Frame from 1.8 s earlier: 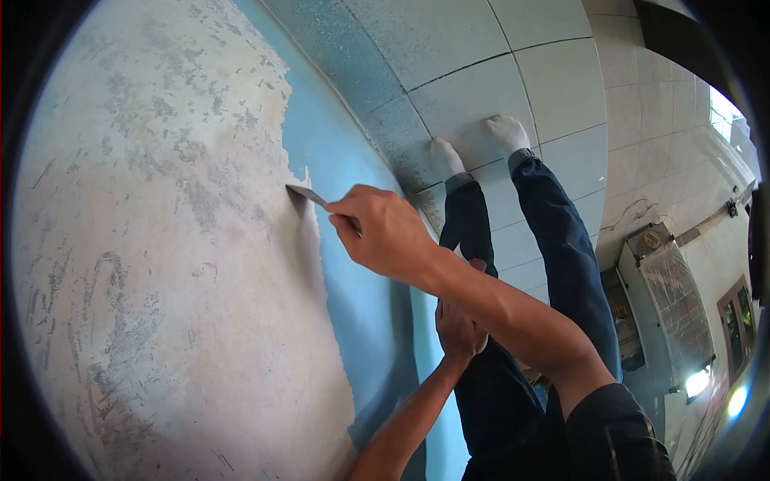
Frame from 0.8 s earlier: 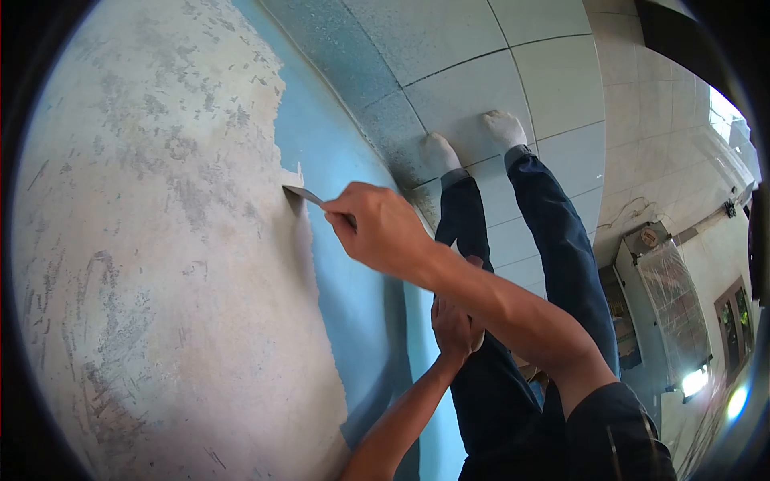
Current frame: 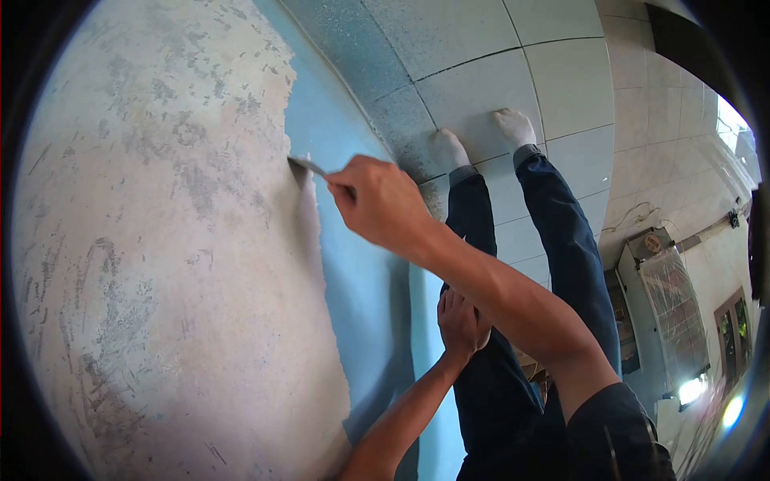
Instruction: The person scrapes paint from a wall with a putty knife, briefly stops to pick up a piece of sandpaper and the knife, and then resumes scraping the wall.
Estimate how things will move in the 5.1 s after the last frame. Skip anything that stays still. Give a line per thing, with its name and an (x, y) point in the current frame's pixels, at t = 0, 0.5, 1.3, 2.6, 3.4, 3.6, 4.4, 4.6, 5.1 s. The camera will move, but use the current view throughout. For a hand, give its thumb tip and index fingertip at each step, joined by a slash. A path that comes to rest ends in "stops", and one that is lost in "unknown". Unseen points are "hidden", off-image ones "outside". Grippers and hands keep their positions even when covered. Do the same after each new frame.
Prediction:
metal putty knife: (321, 173) (320, 175) (311, 161) (327, 189) (316, 154) (316, 173) (319, 158) (317, 169) (587, 212)
right hand: (337, 187)/(334, 183) (339, 185)/(334, 179) (328, 176)/(325, 171) (344, 205)/(339, 199) (331, 170)/(327, 165) (330, 182)/(325, 175) (337, 173)/(333, 169) (332, 181)/(327, 177) (527, 168)/(522, 163)

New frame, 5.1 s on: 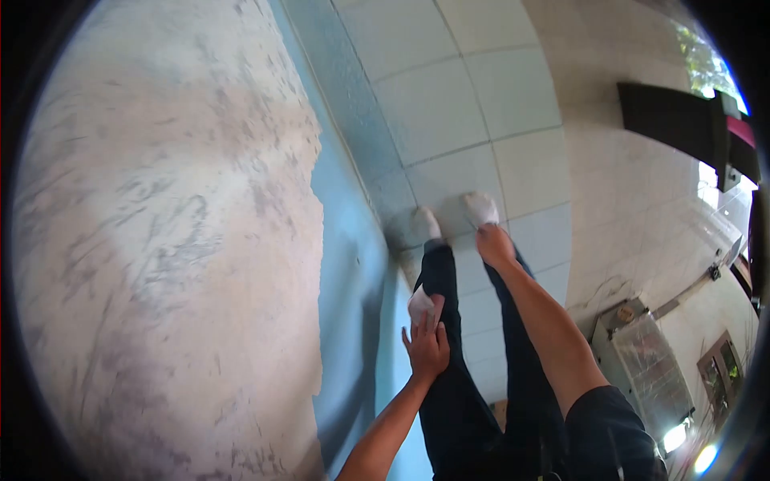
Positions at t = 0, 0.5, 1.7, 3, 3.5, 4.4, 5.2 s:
metal putty knife: (511, 252) (631, 284) hidden hidden hidden hidden hidden
reddish-brown sandpaper: (425, 308) (408, 382) hidden hidden hidden hidden hidden
left hand: (441, 328)/(430, 311) (441, 394)/(429, 370) unknown
right hand: (479, 233)/(477, 231) (630, 296)/(633, 281) unknown

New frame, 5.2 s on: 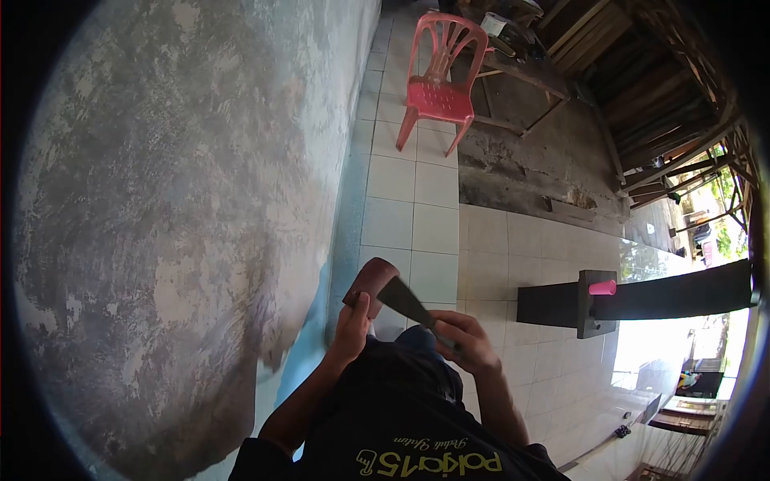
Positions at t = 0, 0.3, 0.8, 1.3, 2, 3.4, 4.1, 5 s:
metal putty knife: (417, 311) (424, 309) (456, 306) (473, 278) (405, 304) (331, 289) (330, 279) (329, 278)
reddish-brown sandpaper: (372, 284) (387, 283) (407, 281) (367, 340) (330, 357) (357, 346) hidden (361, 343)
left hand: (361, 293)/(375, 286) (385, 298)/(388, 292) (400, 291)/(404, 280) (365, 342)/(364, 338) (342, 357)/(337, 361) (364, 359)/(363, 348) (369, 363)/(363, 351) (370, 353)/(363, 351)
right hand: (443, 321)/(428, 316) (442, 320)/(433, 315) (470, 309)/(461, 308) (491, 289)/(481, 285) (411, 314)/(407, 306) (332, 292)/(332, 291) (333, 284)/(331, 284) (332, 283)/(330, 283)

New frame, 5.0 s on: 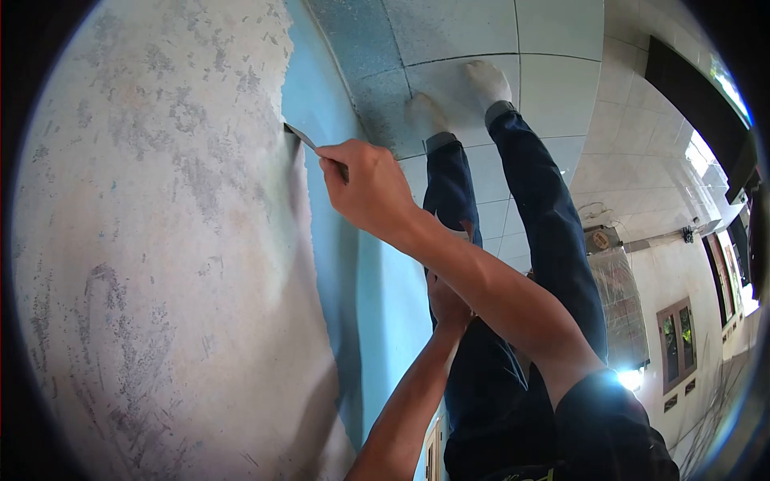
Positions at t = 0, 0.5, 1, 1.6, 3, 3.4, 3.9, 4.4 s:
metal putty knife: (313, 147) (308, 143) (306, 134) (308, 127) (309, 132) (307, 134) (306, 110) (303, 131)
reddish-brown sandpaper: (458, 233) hidden hidden hidden (438, 251) stops
right hand: (329, 163)/(325, 155) (325, 157)/(320, 150) (324, 148)/(319, 143) (323, 140)/(318, 135) (326, 149)/(319, 141) (324, 146)/(316, 138) (321, 127)/(316, 121) (321, 138)/(313, 131)

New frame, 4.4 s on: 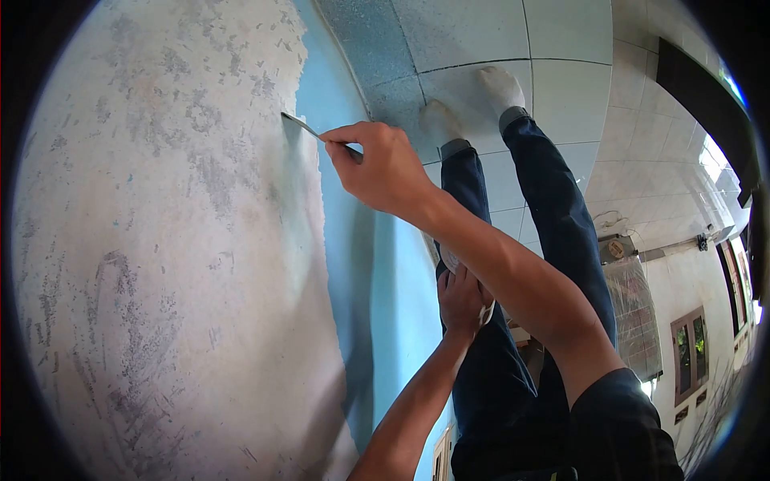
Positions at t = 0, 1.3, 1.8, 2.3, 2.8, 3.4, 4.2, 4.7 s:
metal putty knife: (316, 135) (316, 133) (319, 103) (315, 132) (318, 118) (316, 116) (322, 132) (324, 111)
left hand: (485, 280)/(478, 260) (502, 289)/(487, 262) (495, 289)/(486, 266) (488, 283)/(479, 264) (492, 291)/(480, 266) stops
right hand: (333, 141)/(326, 135) (332, 144)/(326, 138) (332, 121)/(326, 117) (336, 140)/(325, 138) (337, 143)/(330, 137) (338, 141)/(330, 136) (342, 147)/(332, 142) (340, 130)/(333, 127)

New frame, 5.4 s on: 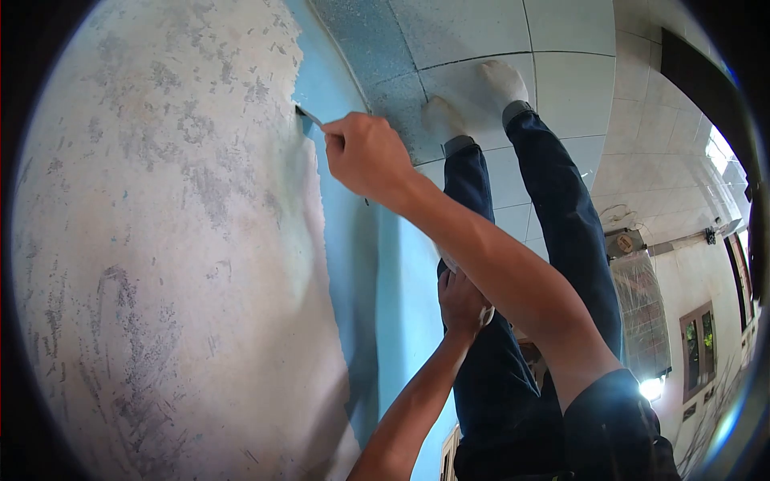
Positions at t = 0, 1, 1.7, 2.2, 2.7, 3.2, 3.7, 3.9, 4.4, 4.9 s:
metal putty knife: (318, 123) (317, 117) (314, 116) (313, 101) (319, 129) (320, 119) (323, 106) (318, 112) (318, 110) (320, 99)
right hand: (337, 139)/(330, 133) (336, 127)/(327, 122) (334, 130)/(324, 123) (331, 119)/(321, 116) (336, 145)/(328, 139) (340, 133)/(331, 127) (340, 121)/(330, 116) (335, 128)/(324, 123) (337, 126)/(327, 121) (337, 117)/(328, 114)

